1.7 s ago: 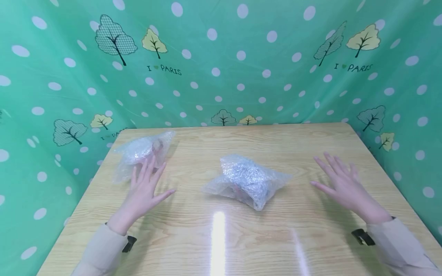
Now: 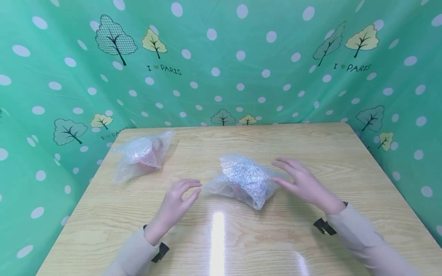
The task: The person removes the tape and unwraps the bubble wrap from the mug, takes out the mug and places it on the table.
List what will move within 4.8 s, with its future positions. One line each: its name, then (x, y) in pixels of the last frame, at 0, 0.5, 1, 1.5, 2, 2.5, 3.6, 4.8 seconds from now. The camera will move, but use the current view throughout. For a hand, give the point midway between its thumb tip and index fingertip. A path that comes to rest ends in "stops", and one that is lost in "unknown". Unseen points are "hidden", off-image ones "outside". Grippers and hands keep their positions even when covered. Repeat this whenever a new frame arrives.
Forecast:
left hand: (197, 191) (213, 196) (223, 200) (229, 199) (231, 198) (233, 197) stops
right hand: (272, 173) (260, 174) (254, 178) (251, 180) stops

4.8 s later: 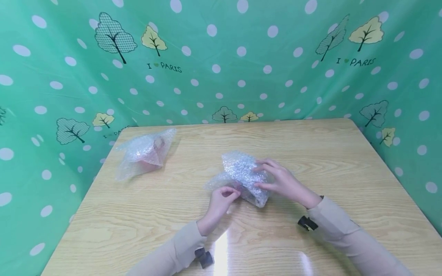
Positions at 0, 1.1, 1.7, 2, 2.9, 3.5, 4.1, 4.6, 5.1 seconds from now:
strip of clear tape: (240, 191) (241, 192) (241, 194) (241, 195) (240, 196) (236, 195) (233, 192) (229, 189) (223, 182)
left hand: (237, 194) (238, 195) (238, 197) (238, 198) (237, 200) (233, 198) (229, 196) (225, 195) (218, 187)

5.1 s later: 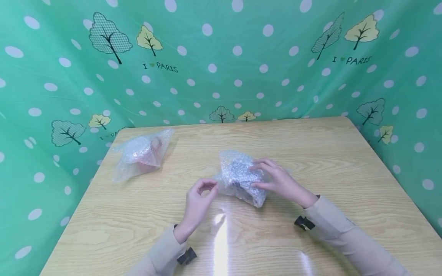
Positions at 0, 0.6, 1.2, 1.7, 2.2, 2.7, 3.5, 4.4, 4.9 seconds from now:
clear bubble wrap sheet: (244, 178) (244, 178) (245, 177) (245, 177) (246, 177) (247, 177) (248, 176) (251, 175) (253, 172)
left hand: (215, 187) (209, 178) (221, 179) (226, 183) (227, 183) (229, 183) (231, 183) (237, 184) (237, 184)
right hand: (248, 180) (248, 178) (249, 177) (249, 177) (249, 172) (247, 169) (251, 162) (255, 153) (258, 149)

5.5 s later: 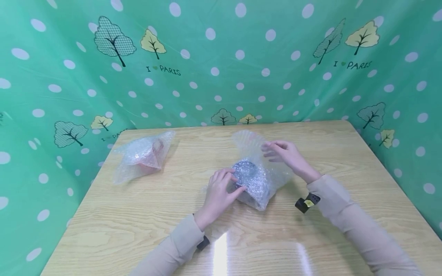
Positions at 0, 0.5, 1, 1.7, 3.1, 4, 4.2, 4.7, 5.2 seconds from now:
right hand: (264, 145) (268, 140) (271, 137) (276, 135) (280, 139) (280, 136) (283, 135) (288, 130) (286, 137)

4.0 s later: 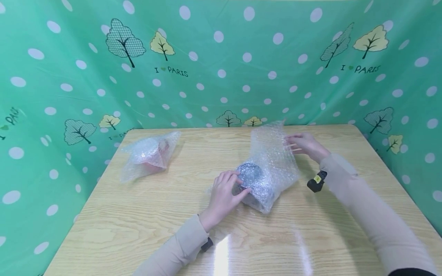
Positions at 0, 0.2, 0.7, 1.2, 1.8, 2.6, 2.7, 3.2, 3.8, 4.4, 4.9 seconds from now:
right hand: (286, 139) (289, 137) (294, 133) (292, 140) (284, 153) (275, 170) (274, 171) (269, 174) (265, 179) (262, 181) (260, 181)

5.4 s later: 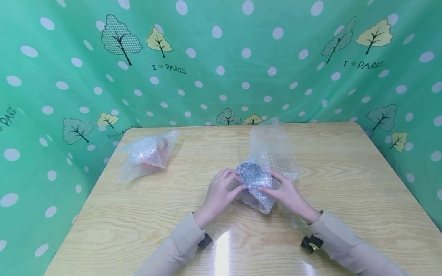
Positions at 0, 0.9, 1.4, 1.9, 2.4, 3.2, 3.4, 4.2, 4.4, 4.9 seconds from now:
clear bubble wrap sheet: (264, 167) (265, 166) (264, 167) (263, 168) (260, 168) (256, 167) (255, 167) (252, 166) stops
left hand: (242, 186) (239, 180) (237, 176) (234, 174) (230, 169) (219, 160) (217, 159) (210, 155) (208, 155) (206, 155)

